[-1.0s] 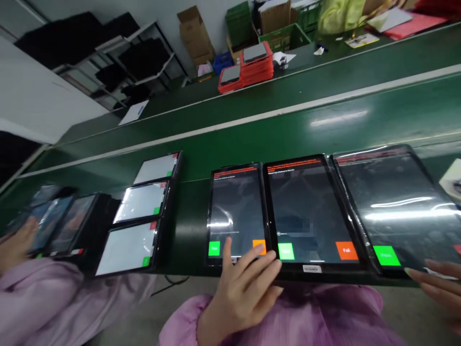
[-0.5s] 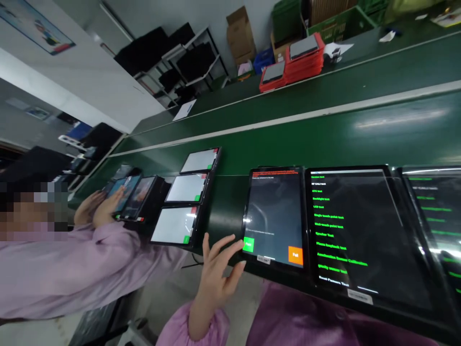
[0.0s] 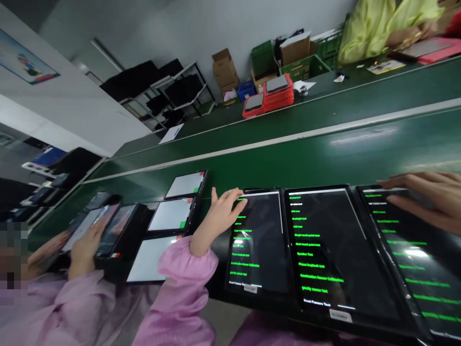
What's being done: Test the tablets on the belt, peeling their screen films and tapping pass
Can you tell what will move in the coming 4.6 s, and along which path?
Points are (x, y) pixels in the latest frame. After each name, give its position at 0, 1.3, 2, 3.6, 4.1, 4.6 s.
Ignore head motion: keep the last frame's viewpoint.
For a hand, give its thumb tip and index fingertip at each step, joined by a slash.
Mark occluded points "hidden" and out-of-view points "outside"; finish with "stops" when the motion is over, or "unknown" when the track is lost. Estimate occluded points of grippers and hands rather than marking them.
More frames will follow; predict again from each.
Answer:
row of three black tablets: (331, 250) (331, 250) (331, 250) (331, 250) (334, 229) (300, 159)
left hand: (246, 202)/(245, 199) (236, 210)/(243, 204) (235, 211)/(243, 205) (223, 229)/(226, 225) (215, 197)/(232, 210) (246, 156)/(249, 168)

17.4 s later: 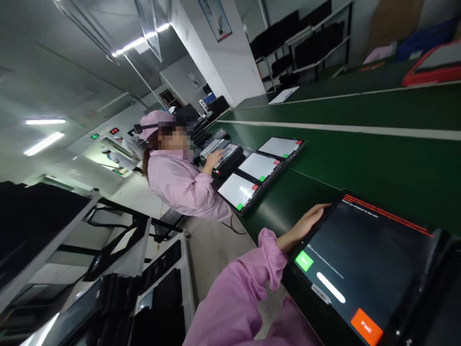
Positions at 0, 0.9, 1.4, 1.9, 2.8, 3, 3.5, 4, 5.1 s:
left hand: (324, 208)/(333, 210) (305, 255)/(301, 234) outside/(383, 334) (385, 225)/(373, 217) (347, 215)/(354, 209) (343, 215)/(351, 210) (345, 210)/(350, 206) (372, 235)/(392, 226) (404, 272)/(404, 244)

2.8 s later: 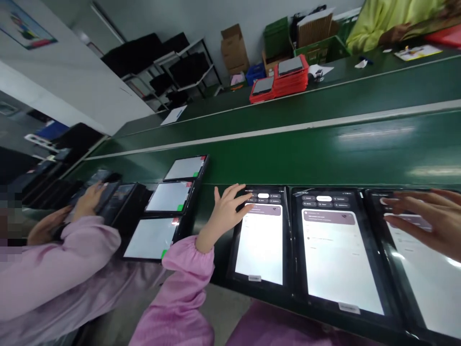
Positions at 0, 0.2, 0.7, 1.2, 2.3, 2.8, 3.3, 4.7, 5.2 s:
row of three black tablets: (336, 250) (336, 250) (336, 250) (336, 250) (336, 250) (336, 250) (322, 159) (351, 135) (351, 135)
clear screen film: hidden hidden hidden hidden hidden hidden (412, 249) (411, 242) (409, 312)
left hand: (249, 203)/(252, 196) (247, 205)/(251, 197) (245, 201)/(249, 195) (260, 211)/(265, 199) (281, 221)/(277, 204) (222, 228)/(232, 235) (236, 149)/(252, 168) (369, 184)/(355, 190) outside
right hand: (412, 227)/(387, 216) (342, 215)/(334, 208) (312, 215)/(307, 206) outside (373, 226)/(352, 211) unknown

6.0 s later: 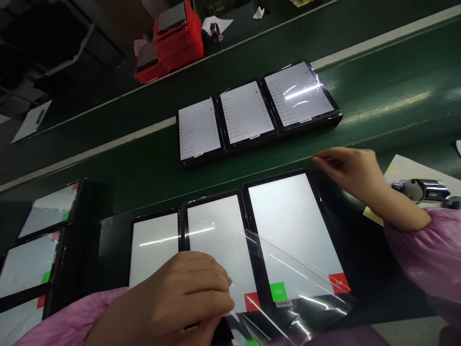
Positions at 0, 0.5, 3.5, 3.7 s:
clear screen film: (288, 286) (300, 238) (278, 250) (278, 250)
clear screen film: (218, 235) (218, 235) hidden (198, 169)
left hand: (214, 296)/(235, 316) (245, 198)/(259, 195) (134, 218)/(140, 223) (134, 216)/(141, 223)
right hand: (314, 162)/(312, 165) (341, 300)/(326, 308) unknown

